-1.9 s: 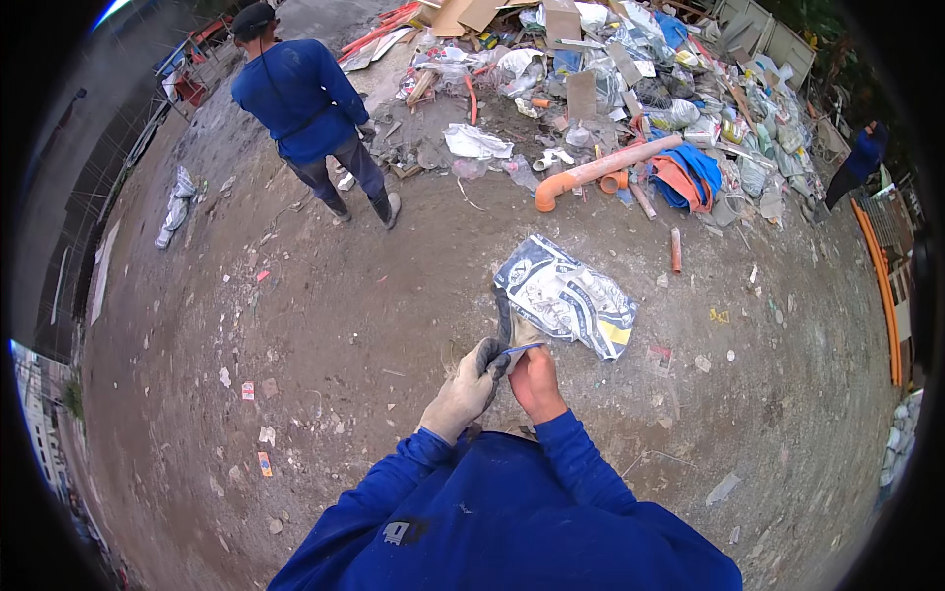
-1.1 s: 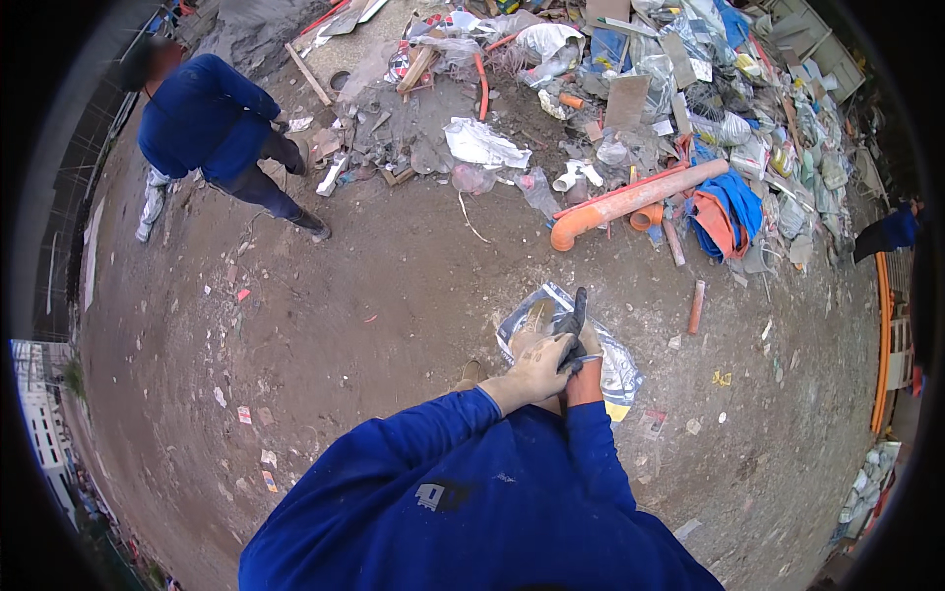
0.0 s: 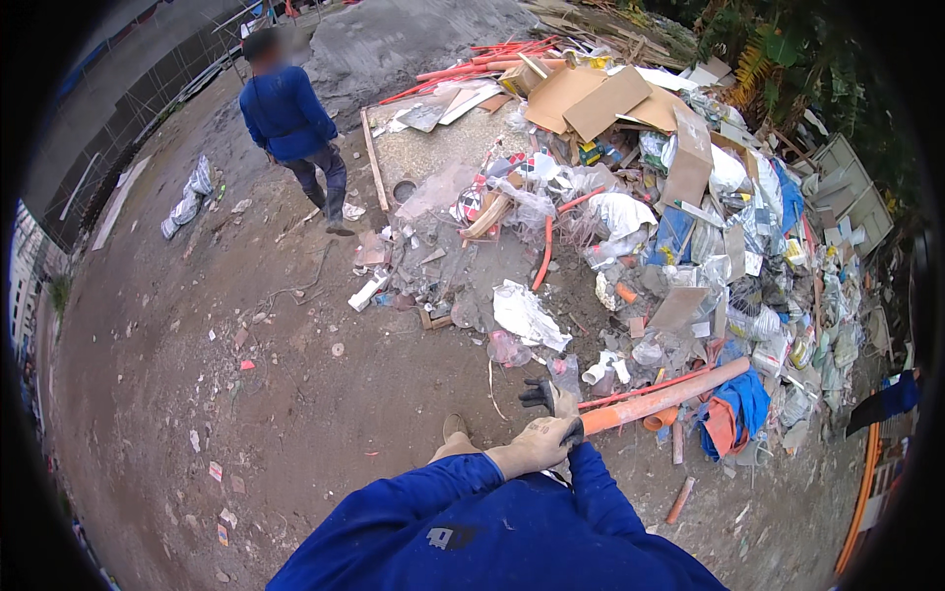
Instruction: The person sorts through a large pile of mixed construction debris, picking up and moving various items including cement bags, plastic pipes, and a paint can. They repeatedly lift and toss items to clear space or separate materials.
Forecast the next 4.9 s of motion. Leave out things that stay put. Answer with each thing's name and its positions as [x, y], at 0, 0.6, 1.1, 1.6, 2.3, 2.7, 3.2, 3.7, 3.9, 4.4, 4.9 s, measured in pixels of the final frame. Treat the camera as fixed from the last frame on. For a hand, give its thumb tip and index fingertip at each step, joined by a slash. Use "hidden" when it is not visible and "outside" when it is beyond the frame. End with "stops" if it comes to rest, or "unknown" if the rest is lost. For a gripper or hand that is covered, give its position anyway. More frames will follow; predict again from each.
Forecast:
left hand: [572, 442]/[573, 430] [522, 395]/[540, 399] [580, 378]/[579, 382] [578, 389]/[591, 392] [552, 396]/[559, 368] [560, 335]/[558, 326] [555, 329]/[559, 326] [588, 393]/[586, 392] [596, 393]/[597, 395] [587, 348]/[595, 359] [605, 346]/[611, 365]
right hand: [542, 387]/[531, 385] [457, 425]/[430, 418] [542, 465]/[508, 429] [647, 404]/[594, 391] [593, 385]/[547, 347] [614, 350]/[592, 319] [633, 389]/[619, 345] [662, 382]/[668, 327] [630, 375]/[635, 328] [594, 294]/[597, 250] [630, 284]/[648, 252]

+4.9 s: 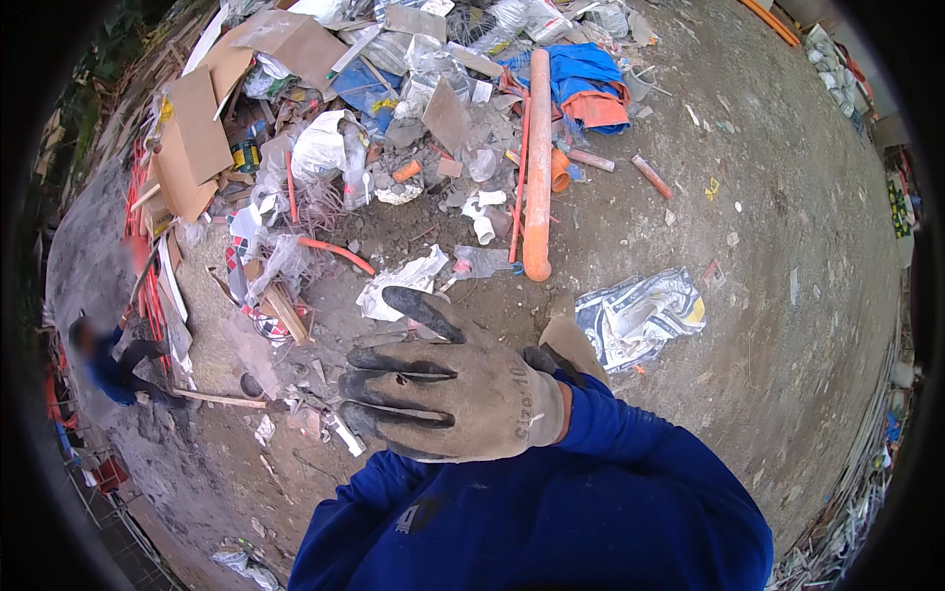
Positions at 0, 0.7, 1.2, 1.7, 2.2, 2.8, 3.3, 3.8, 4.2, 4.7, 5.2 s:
left hand: [475, 383]/[501, 361] [707, 212]/[709, 210] [785, 194]/[787, 201] [787, 138]/[793, 148] [769, 62]/[782, 77] [798, 66]/[804, 76] [777, 32]/[778, 37] outside/[693, 3] outside outside outside
right hand: [412, 445]/[365, 417] [759, 245]/[719, 180] [842, 226]/[833, 178] [795, 114]/[776, 95] [751, 10]/outside [763, 8]/outside [760, 2]/outside outside outside outside [629, 1]/[629, 5]

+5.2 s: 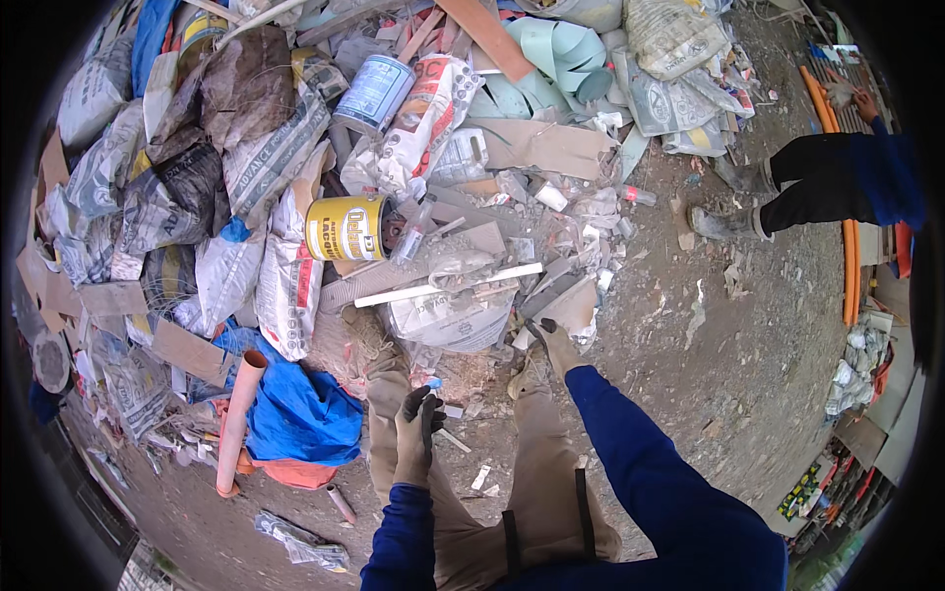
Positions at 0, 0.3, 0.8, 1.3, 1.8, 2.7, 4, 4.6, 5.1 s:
yellow paint can: [347, 229] [347, 229] [347, 229] [347, 229] [336, 241] [355, 285] [358, 331] stops
white plastic pipe: [447, 285] [447, 285] [440, 266] [443, 254] stops
red grinding disc: hidden [397, 229] [397, 229] [397, 229] [397, 229] [397, 229] hidden [403, 294] [396, 331]
left hand: [431, 398]/[430, 390] [430, 379]/[430, 373] [427, 365]/[426, 358] [420, 364]/[420, 358] [407, 383]/[408, 378] [335, 355]/[333, 354] [345, 362]/[340, 365] [376, 338]/[384, 326] [385, 340]/[396, 325]
right hand: [531, 326]/[533, 322] [516, 270]/[512, 274] [503, 214]/[500, 215] [481, 211]/[516, 188] [309, 299]/[330, 260] [336, 323]/[336, 299] [388, 253]/[392, 224] [425, 289]/[422, 274] [398, 353]/[393, 333]

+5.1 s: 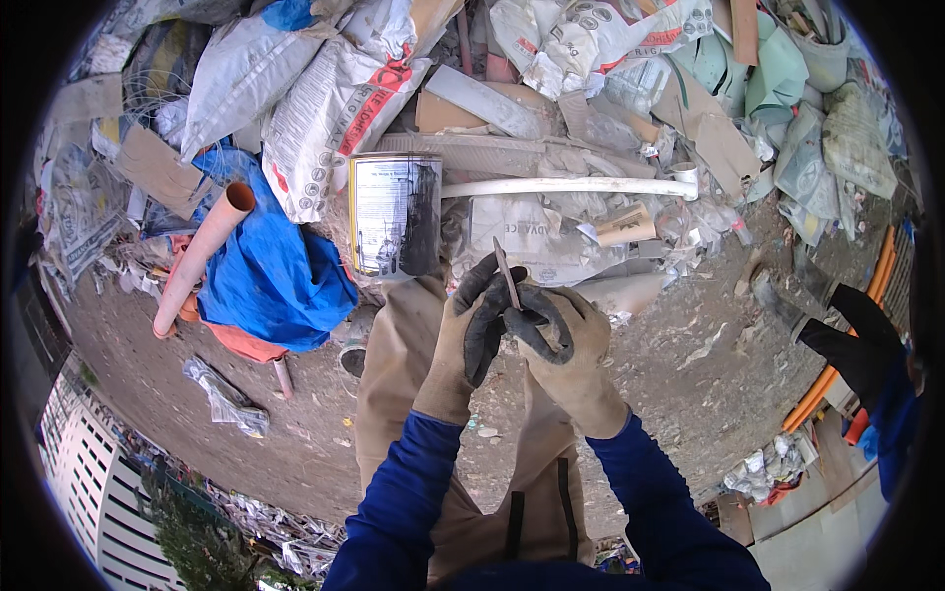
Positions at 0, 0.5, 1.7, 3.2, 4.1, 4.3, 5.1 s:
red grinding disc: [506, 273] [511, 290] [541, 313] [542, 277] [554, 270] [554, 266] [536, 251]
left hand: [496, 288]/[505, 259] [495, 295]/[520, 290] [493, 292]/[524, 290] [526, 287]/[522, 279] [514, 281]/[519, 274] [505, 274]/[515, 271] [469, 261]/[483, 243]
right hand: [515, 323]/[527, 294] [521, 341]/[538, 299] [553, 355]/[574, 309] [566, 316]/[561, 292] [594, 289]/[582, 278] [600, 280]/[583, 277] [579, 259]/[560, 265]

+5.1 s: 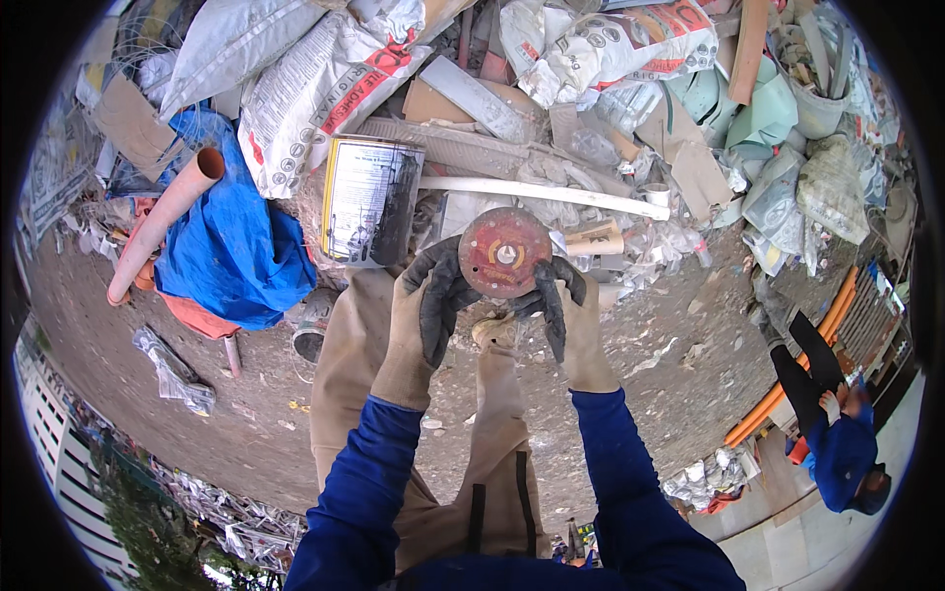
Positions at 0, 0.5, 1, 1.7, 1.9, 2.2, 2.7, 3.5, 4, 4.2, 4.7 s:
red grinding disc: [505, 253] [500, 259] [498, 316] [489, 302] [484, 197] [468, 133] [440, 30] stops
filled gray cement bag: [461, 222] [461, 222] [461, 222] [461, 222] [461, 222] [461, 222] [461, 222] [537, 251] [536, 290] stops
left hand: [446, 259]/[460, 242] [441, 253]/[452, 238] [464, 264]/[472, 245] [431, 252]/[435, 241] [424, 252]/[429, 238] [424, 258]/[424, 241] [424, 277]/[424, 263] [457, 194]/[443, 190] [418, 262]/[425, 258] [418, 245]/[431, 247] [417, 273]/[420, 270]
right hand: [555, 270]/[534, 272] [540, 286]/[524, 284] [464, 376]/[486, 346] [468, 347]/[482, 326] [479, 247]/[497, 229] [458, 270]/[466, 239] [557, 311]/[564, 303] [572, 231]/[569, 228] [542, 302]/[546, 292] [549, 286]/[552, 277] [546, 307]/[553, 303]

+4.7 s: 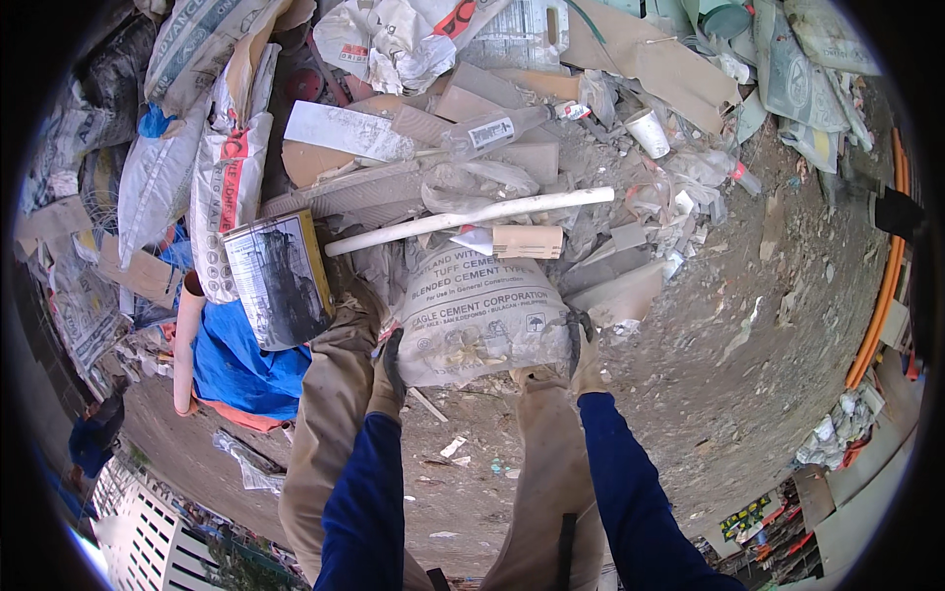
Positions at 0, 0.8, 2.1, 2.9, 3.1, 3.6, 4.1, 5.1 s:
filled gray cement bag: [480, 313] [482, 329] [488, 326] [489, 331] [471, 313] [471, 312] [470, 310] [513, 326]
left hand: [395, 331]/[407, 326] [404, 380]/[416, 379] [408, 342]/[416, 335] [412, 352]/[431, 345] [398, 352]/[406, 346] [410, 359]/[392, 354] [388, 334]/[379, 341] [471, 396]/[470, 402]
right hand: [573, 322]/[585, 313] [572, 363]/[569, 351] [564, 324]/[556, 334] [591, 331]/[584, 340] [581, 322]/[579, 318] [541, 348]/[565, 326] [538, 319]/[573, 301] [605, 304]/[608, 307]

